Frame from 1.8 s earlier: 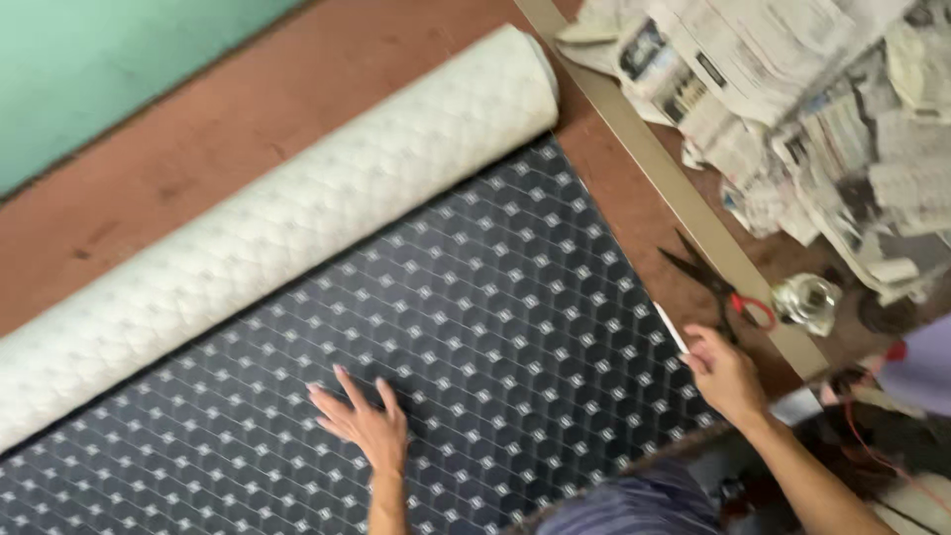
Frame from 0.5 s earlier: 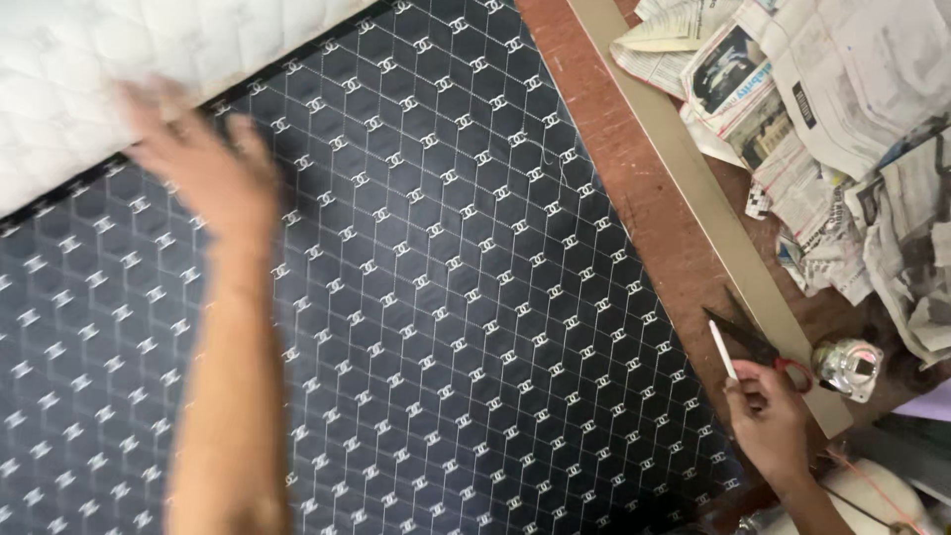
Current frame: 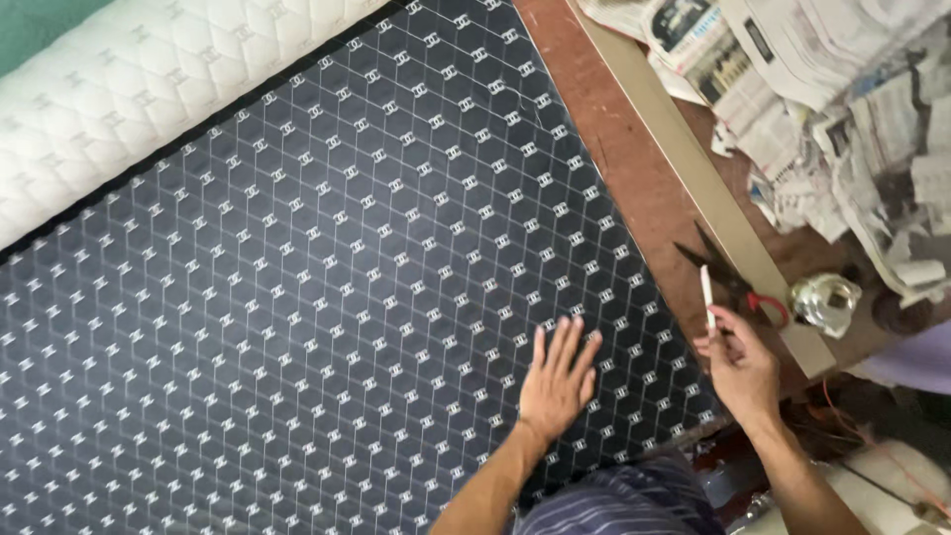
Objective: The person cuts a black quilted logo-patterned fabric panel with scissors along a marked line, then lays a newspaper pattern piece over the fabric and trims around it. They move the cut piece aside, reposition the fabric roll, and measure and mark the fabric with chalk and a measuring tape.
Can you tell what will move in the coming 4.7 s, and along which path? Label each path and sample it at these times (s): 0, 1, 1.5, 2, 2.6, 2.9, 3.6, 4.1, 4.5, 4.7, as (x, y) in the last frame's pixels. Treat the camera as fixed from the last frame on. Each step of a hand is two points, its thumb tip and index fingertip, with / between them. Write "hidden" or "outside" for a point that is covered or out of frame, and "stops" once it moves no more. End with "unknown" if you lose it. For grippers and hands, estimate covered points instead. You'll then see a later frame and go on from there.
white marking pencil: (709, 302) (764, 316) (762, 275) (798, 101) (744, 267) (709, 373) (656, 471) (690, 338) (812, 298) (810, 287)
newspaper pattern piece: (825, 37) (825, 37) (825, 37) (825, 37) outside (678, 143) (562, 299) (436, 311) (444, 321) (452, 344)
left hand: (591, 369)/(593, 326) (577, 420)/(576, 383) (575, 420)/(574, 383) (574, 421)/(574, 385) (570, 396)/(553, 363) (450, 334)/(465, 295) (507, 357)/(499, 333) (395, 483)/(386, 473) (523, 476)/(535, 501) (482, 438)/(475, 435)
right hand: (712, 335)/(711, 311) (751, 334)/(788, 288) (756, 287)/(752, 276) (800, 106)/(826, 49) (905, 36)/(911, 12) (672, 355)/(668, 357) (629, 441)/(613, 446) (687, 334)/(698, 305) (777, 312)/(850, 271) (771, 295)/(858, 259)

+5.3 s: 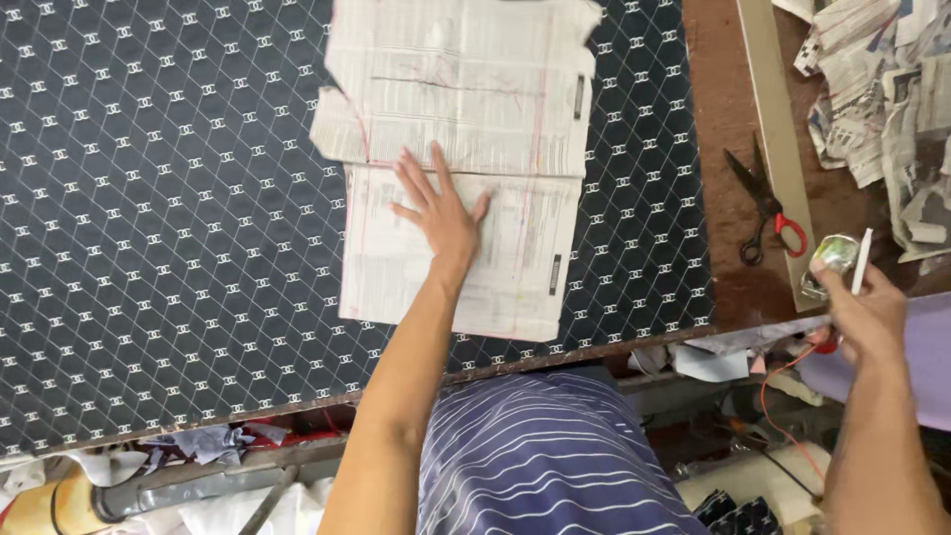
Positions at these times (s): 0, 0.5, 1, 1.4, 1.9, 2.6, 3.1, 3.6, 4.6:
white marking pencil: (860, 267) (658, 348) (596, 346) (536, 324) (461, 322) (473, 336) (469, 334) (573, 215) (604, 253)
newspaper pattern piece: (461, 166) (460, 168) (432, 177) (429, 185) stops
silver tape measure with yellow blade: (832, 265) (624, 334) (563, 335) (499, 319) (418, 354) (398, 354) (394, 374) (303, 338) (308, 275)
left hand: (493, 198)/(434, 152) (485, 199)/(459, 149) (474, 211)/(432, 172) (485, 299)/(510, 285) (431, 348)/(438, 339) (382, 319)/(404, 299) (433, 377)/(412, 346) (331, 325)/(331, 311) (322, 269)/(312, 265)
right hand: (815, 262)/(829, 261) (641, 349)/(633, 342) (568, 355)/(569, 327) (493, 355)/(525, 291) (448, 344)/(447, 337) (449, 355)/(452, 343) (452, 360)/(457, 352) (544, 237)/(545, 229) (592, 250)/(592, 242)

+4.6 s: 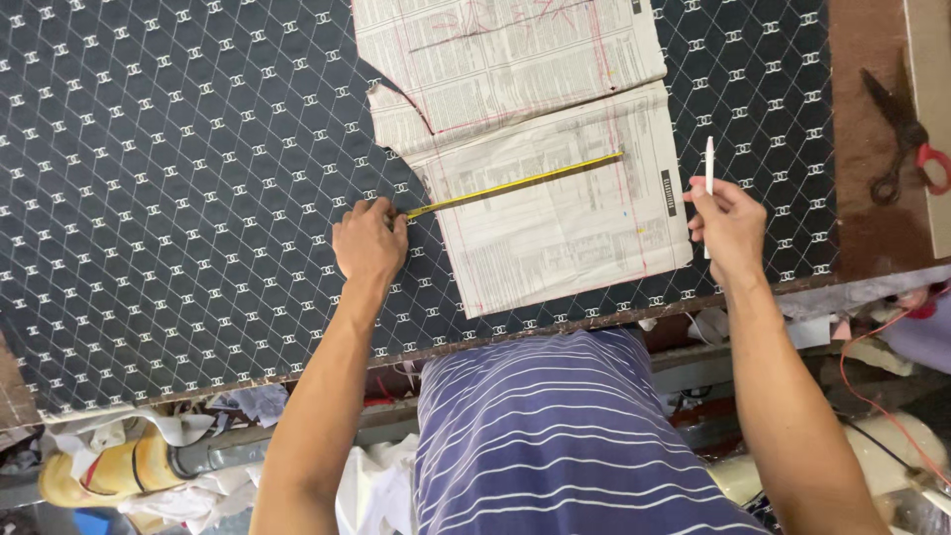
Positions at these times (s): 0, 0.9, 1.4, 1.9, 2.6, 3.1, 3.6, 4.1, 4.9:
white marking pencil: (709, 193) (751, 238) (687, 261) (609, 240) (623, 108) (854, 268) (876, 268) (874, 255) (873, 254)
newspaper pattern piece: (528, 116) (528, 116) (528, 116) (511, 96) outside (550, 101) stops
silver tape measure with yellow blade: (392, 221) (397, 218) (395, 218) (388, 288) (410, 332) (552, 314) (586, 292) (585, 291) (588, 284)
left hand: (402, 217)/(390, 214) (404, 214)/(393, 212) (405, 214)/(394, 211) (400, 271)/(395, 273) (422, 313)/(414, 313) (565, 305)/(558, 301) (605, 294)/(599, 288) (605, 289)/(601, 287) (602, 284)/(598, 276)
right hand: (696, 190)/(693, 182) (735, 235)/(735, 217) (656, 259)/(661, 238) (574, 253)/(589, 212) (589, 119)/(607, 71) (821, 262)/(836, 238) (842, 257)/(851, 237) (840, 244)/(848, 225) (840, 241)/(850, 220)

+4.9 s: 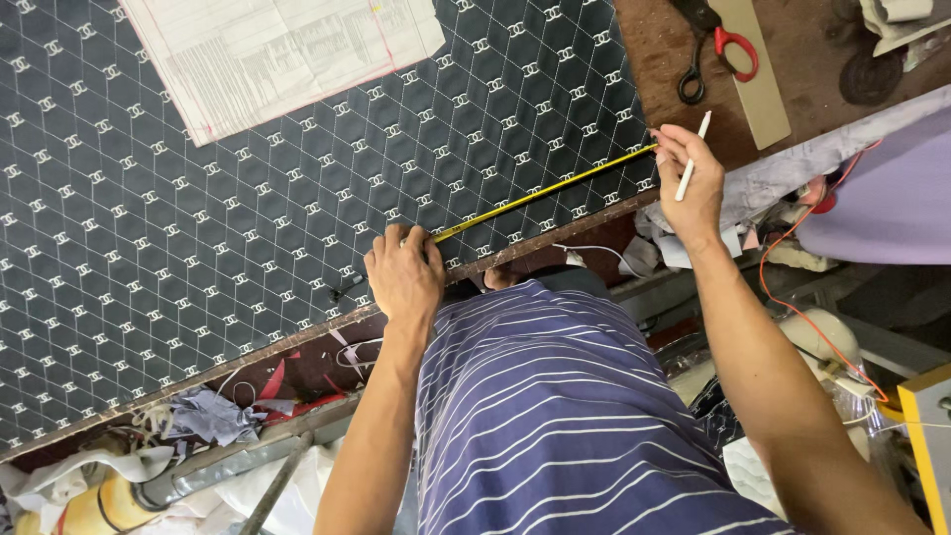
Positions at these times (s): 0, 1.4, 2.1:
white marking pencil: (692, 156) (541, 232) (531, 242)
right hand: (660, 149)/(665, 124) (511, 234)/(506, 221) (503, 241)/(489, 224)

